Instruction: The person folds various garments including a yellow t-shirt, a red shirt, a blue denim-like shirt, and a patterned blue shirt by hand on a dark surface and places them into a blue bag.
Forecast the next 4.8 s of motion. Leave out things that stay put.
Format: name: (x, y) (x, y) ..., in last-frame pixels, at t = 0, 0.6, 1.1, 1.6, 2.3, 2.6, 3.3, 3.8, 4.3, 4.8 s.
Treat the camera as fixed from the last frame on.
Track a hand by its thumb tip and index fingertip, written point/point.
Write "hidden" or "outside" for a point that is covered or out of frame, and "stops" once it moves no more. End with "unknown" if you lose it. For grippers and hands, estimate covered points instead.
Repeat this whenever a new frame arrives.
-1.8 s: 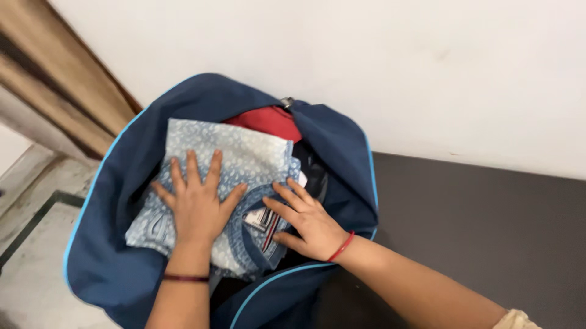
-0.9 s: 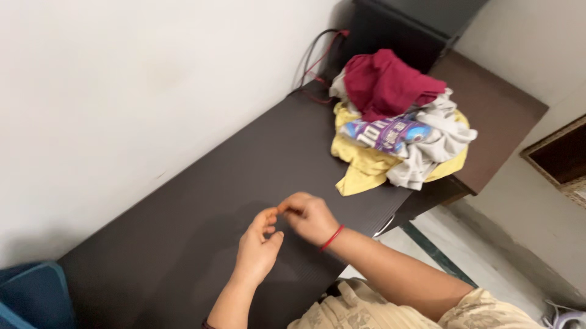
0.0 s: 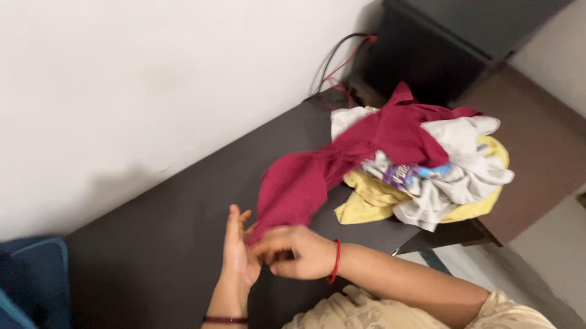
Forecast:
maroon t-shirt: (353, 151) (361, 157) (282, 198) (282, 206) (306, 213) (217, 146) (228, 230) (231, 250) (212, 234) (224, 233)
left hand: (238, 215)/(250, 215) (289, 250)/(286, 230) (144, 290)/(142, 275) (212, 293)/(199, 281) (188, 313)/(185, 299) (9, 235)/(3, 236) outside outside outside outside
right hand: (281, 263)/(264, 251) (366, 199)/(366, 195) (380, 168)/(376, 173) (338, 188)/(338, 188) (417, 137)/(399, 145) (388, 36)/(359, 34) (370, 224)/(372, 218) (396, 245)/(398, 241) (328, 179)/(331, 175) (365, 174)/(361, 176)

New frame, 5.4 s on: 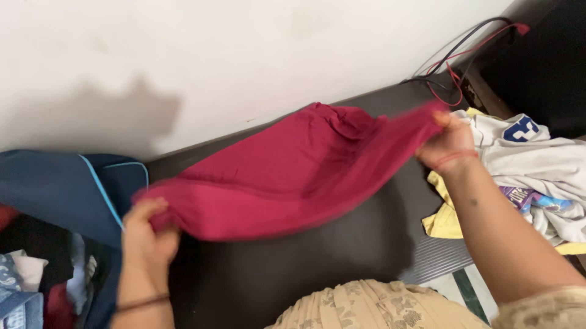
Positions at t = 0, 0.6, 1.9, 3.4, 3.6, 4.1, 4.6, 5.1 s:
maroon t-shirt: (288, 178) (292, 156) (296, 187) (292, 192) (293, 198) (293, 198) (294, 196) (300, 212)
left hand: (158, 207)/(153, 202) (144, 224)/(129, 210) (202, 258)/(203, 241) (177, 272)/(164, 269) (185, 269)/(170, 260) (217, 197)/(203, 186) (188, 186)/(185, 176) (188, 240)/(184, 222)
right hand: (440, 115)/(431, 111) (475, 157)/(453, 138) (411, 180)/(416, 172) (439, 194)/(448, 183) (433, 193)/(441, 178) (369, 127)/(373, 118) (362, 103)/(362, 97) (393, 190)/(385, 160)

